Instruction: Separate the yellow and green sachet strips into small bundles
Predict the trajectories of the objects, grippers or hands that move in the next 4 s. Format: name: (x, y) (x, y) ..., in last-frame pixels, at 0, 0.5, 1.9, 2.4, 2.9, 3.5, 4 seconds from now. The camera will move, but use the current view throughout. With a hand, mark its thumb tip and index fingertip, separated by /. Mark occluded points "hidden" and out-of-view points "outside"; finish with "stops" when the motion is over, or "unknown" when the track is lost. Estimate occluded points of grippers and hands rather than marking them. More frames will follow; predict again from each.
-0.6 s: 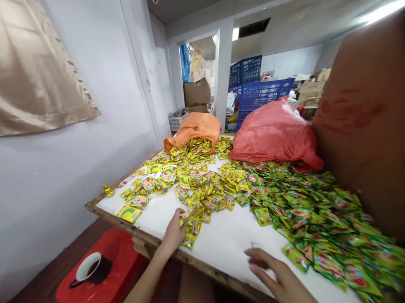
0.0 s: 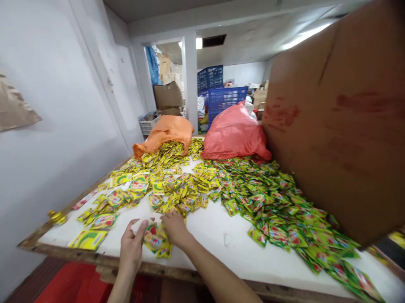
yellow-green pouch: (154, 237) (172, 235) (213, 253) (216, 256) (216, 256) (214, 254) (213, 255)
small bunch of green and yellow sachets: hidden (224, 206) (224, 223) (218, 229) (215, 230) hidden hidden
left hand: (147, 222)/(146, 220) (179, 231)/(175, 222) (216, 237)/(216, 231) (222, 246)/(222, 237) (224, 248)/(223, 238) (222, 247)/(222, 237) (217, 244)/(208, 225)
right hand: (166, 229)/(164, 224) (221, 204)/(222, 198) (224, 221)/(223, 218) (226, 230)/(222, 229) (217, 232)/(216, 233) (216, 229)/(218, 228) (222, 241)/(221, 233)

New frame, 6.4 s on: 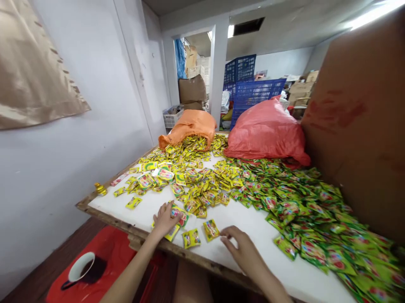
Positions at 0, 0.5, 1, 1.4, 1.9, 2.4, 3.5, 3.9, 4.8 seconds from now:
yellow-green pouch: (179, 216) (193, 218) (226, 225) (231, 232) (235, 234) (241, 236) (252, 235) (251, 249) (249, 246)
small yellow sachet bunch: (211, 230) (217, 233) (282, 253) (287, 248) (286, 247) (283, 247) (269, 240) (259, 223) (250, 230)
left hand: (179, 212)/(172, 201) (188, 223)/(188, 218) (229, 232)/(222, 225) (236, 240)/(231, 240) (239, 242)/(235, 240) (246, 243)/(241, 241) (258, 243)/(256, 233) (259, 259)/(257, 260) (259, 259)/(254, 246)
right hand: (226, 237)/(224, 236) (220, 236)/(219, 232) (285, 252)/(284, 249) (292, 244)/(293, 243) (292, 241)/(289, 234) (285, 243)/(279, 233) (271, 234)/(268, 233) (264, 224)/(263, 212) (253, 231)/(250, 227)

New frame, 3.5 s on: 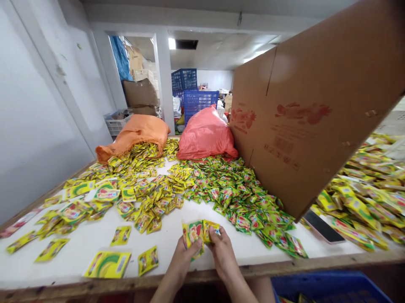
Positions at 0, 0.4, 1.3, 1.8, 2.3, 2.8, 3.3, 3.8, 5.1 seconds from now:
yellow-green pouch: (193, 236) (194, 249) (193, 247) (194, 250) (195, 253) (194, 253) (194, 255) (195, 255) hidden
small yellow sachet bunch: (211, 231) (199, 221) (195, 229) hidden hidden hidden hidden hidden hidden
left hand: (202, 239)/(202, 229) (203, 255)/(203, 256) (204, 254)/(201, 242) (201, 253)/(199, 236) (198, 245)/(188, 227) (192, 242)/(191, 240) (192, 242)/(196, 240) (193, 234)/(196, 237) (111, 261)/(99, 260)
right hand: (211, 226)/(211, 225) (203, 220)/(203, 209) (198, 230)/(195, 227) (198, 238)/(197, 243) (201, 239)/(199, 234) (201, 235)/(196, 232) (200, 242)/(196, 241) (200, 235)/(197, 238) (217, 260)/(216, 254)

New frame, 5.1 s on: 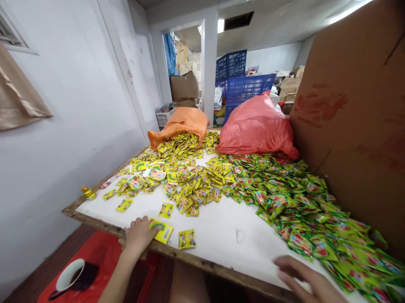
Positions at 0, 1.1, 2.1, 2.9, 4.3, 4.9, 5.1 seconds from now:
yellow-green pouch: (159, 231) (202, 239) (243, 250) (239, 245) (237, 236) (235, 231) (235, 247)
small yellow sachet: (187, 239) (196, 225) (245, 243) hidden hidden hidden hidden
small green-yellow sachet: hidden (306, 242) (263, 263) (255, 247) hidden hidden hidden
left hand: (159, 226)/(151, 222) (205, 232)/(205, 227) (254, 260)/(255, 248) (236, 250)/(239, 232) (237, 240)/(233, 223) (241, 235)/(226, 214) (240, 241)/(228, 218)
right hand: (261, 267)/(258, 260) (307, 238)/(310, 234) (269, 270)/(260, 244) (256, 244)/(251, 235) (243, 227)/(239, 227) (240, 229)/(234, 221) (243, 237)/(237, 235)

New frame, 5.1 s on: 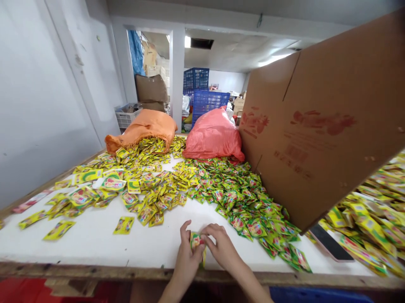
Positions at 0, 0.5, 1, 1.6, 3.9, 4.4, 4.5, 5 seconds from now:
left hand: (202, 240)/(192, 221) (195, 237)/(196, 239) (196, 235)/(196, 227) (196, 236)/(201, 234) (96, 201)/(75, 197) (111, 209)/(113, 205) (108, 215)/(107, 215) (91, 234)/(91, 239)
right hand: (204, 236)/(199, 235) (202, 236)/(201, 230) (203, 233)/(201, 226) (203, 236)/(201, 237) unknown

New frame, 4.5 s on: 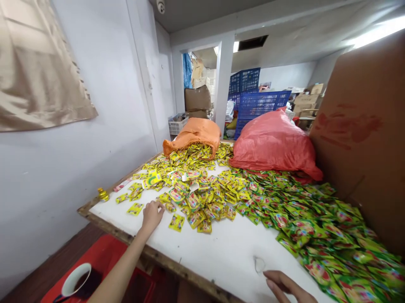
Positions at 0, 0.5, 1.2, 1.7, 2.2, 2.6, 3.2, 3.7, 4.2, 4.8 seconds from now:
yellow-green pouch: hidden hidden (189, 209) (192, 237) (197, 237) (196, 238) (196, 240) (222, 254) (264, 279) (266, 281)
small bunch of green and yellow sachets: hidden hidden hidden hidden (220, 228) (237, 253) (243, 254) (254, 280) (276, 260) (267, 258)
small stack of yellow sachets: hidden hidden hidden (226, 240) (227, 267) stops
left hand: (165, 207)/(165, 208) (156, 220)/(155, 224) (182, 223)/(183, 219) (198, 231)/(194, 225) (204, 232)/(201, 226) (203, 233)/(200, 227) (204, 234)/(203, 229) (231, 251)/(229, 245) (284, 293)/(273, 280) (281, 285)/(276, 278)

